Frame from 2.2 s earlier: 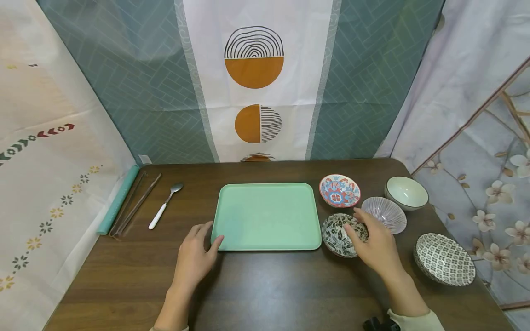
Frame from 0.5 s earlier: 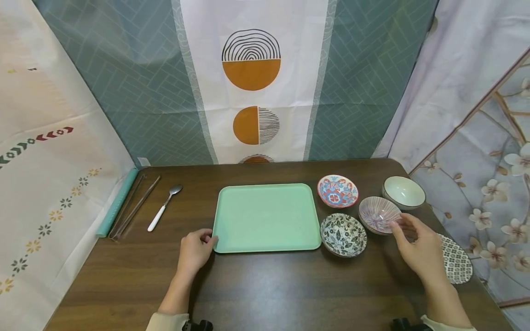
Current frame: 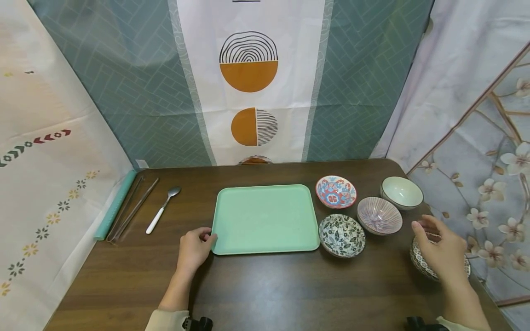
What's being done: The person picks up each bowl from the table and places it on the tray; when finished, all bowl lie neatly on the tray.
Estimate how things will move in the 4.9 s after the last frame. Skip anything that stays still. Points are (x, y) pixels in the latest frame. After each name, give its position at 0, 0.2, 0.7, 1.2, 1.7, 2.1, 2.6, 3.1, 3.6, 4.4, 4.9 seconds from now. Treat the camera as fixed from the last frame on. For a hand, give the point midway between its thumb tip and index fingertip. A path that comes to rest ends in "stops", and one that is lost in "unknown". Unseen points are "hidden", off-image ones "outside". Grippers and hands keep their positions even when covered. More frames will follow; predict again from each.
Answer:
black-and-white lattice patterned bowl: (437, 258) (437, 258) (437, 258) (440, 258) (438, 257) (437, 250) (421, 236) (406, 224) (369, 214) (319, 205) (290, 201)
right hand: (418, 220) (427, 221) (451, 230) (453, 242) (456, 248) (455, 243) (439, 229) (421, 217) (382, 205) (332, 196) (303, 193)

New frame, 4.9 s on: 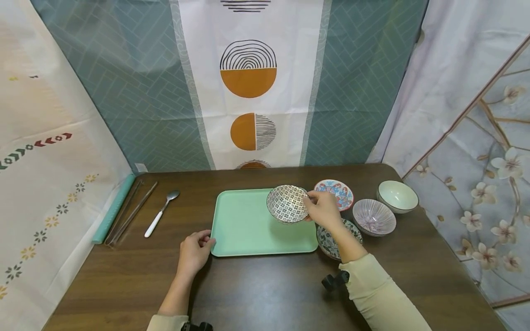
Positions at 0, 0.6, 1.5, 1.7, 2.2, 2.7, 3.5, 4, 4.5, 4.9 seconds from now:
black-and-white lattice patterned bowl: (288, 203) (265, 202) (240, 200) (235, 197) (226, 193) stops
right hand: (301, 196) (277, 198) (253, 197) (249, 194) (239, 199) (252, 199) (292, 197) (363, 190) (410, 197) (414, 202)

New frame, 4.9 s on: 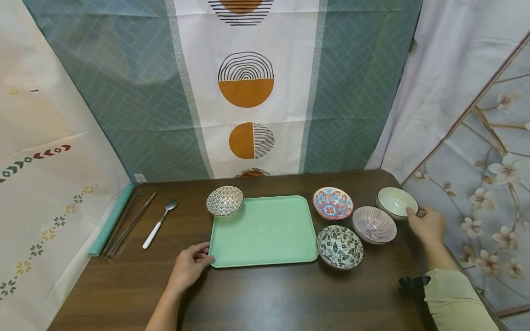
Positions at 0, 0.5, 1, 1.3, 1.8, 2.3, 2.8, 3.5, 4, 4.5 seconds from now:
cream bowl with dark rim: (397, 203) (399, 204) (388, 195) (380, 190) (345, 194) (310, 203) (284, 214) (249, 232) (230, 241) (225, 242)

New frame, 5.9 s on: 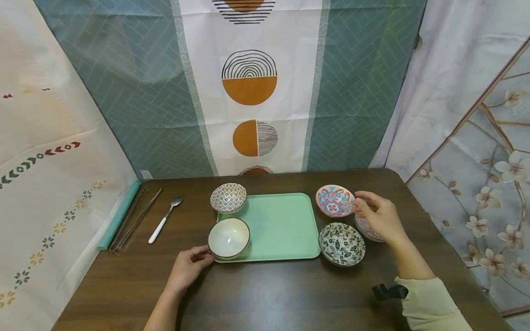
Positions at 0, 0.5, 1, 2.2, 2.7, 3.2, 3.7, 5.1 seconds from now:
purple striped bowl: (373, 226) (373, 226) (377, 222) (371, 204) (347, 201) (320, 202) (296, 207) (262, 213)
right hand: (354, 197) (384, 199) (389, 211) (385, 199) (362, 195) (332, 196) (308, 200) (274, 208)

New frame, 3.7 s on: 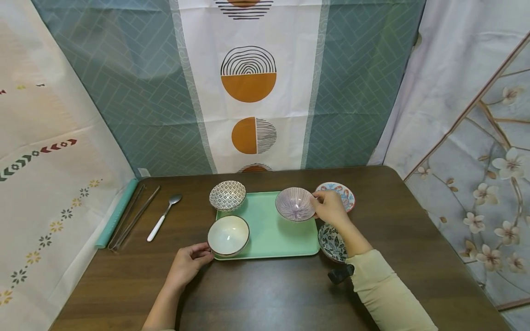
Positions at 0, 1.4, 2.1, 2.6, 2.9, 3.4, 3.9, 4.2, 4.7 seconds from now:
purple striped bowl: (296, 204) (262, 210) stops
red and blue floral bowl: (337, 196) (337, 196) (337, 196) (337, 196) (337, 196) (337, 196) (334, 195) (334, 195) (329, 187)
right hand: (308, 198) (273, 205) (296, 193) (324, 185) (340, 185) (352, 191) (349, 195) (350, 196) (344, 186)

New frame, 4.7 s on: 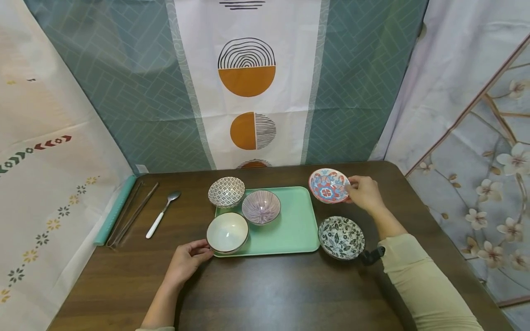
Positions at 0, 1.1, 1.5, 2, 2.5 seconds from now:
red and blue floral bowl: (330, 186) (295, 192) stops
right hand: (344, 183) (309, 188) (310, 187) (323, 191) (336, 208)

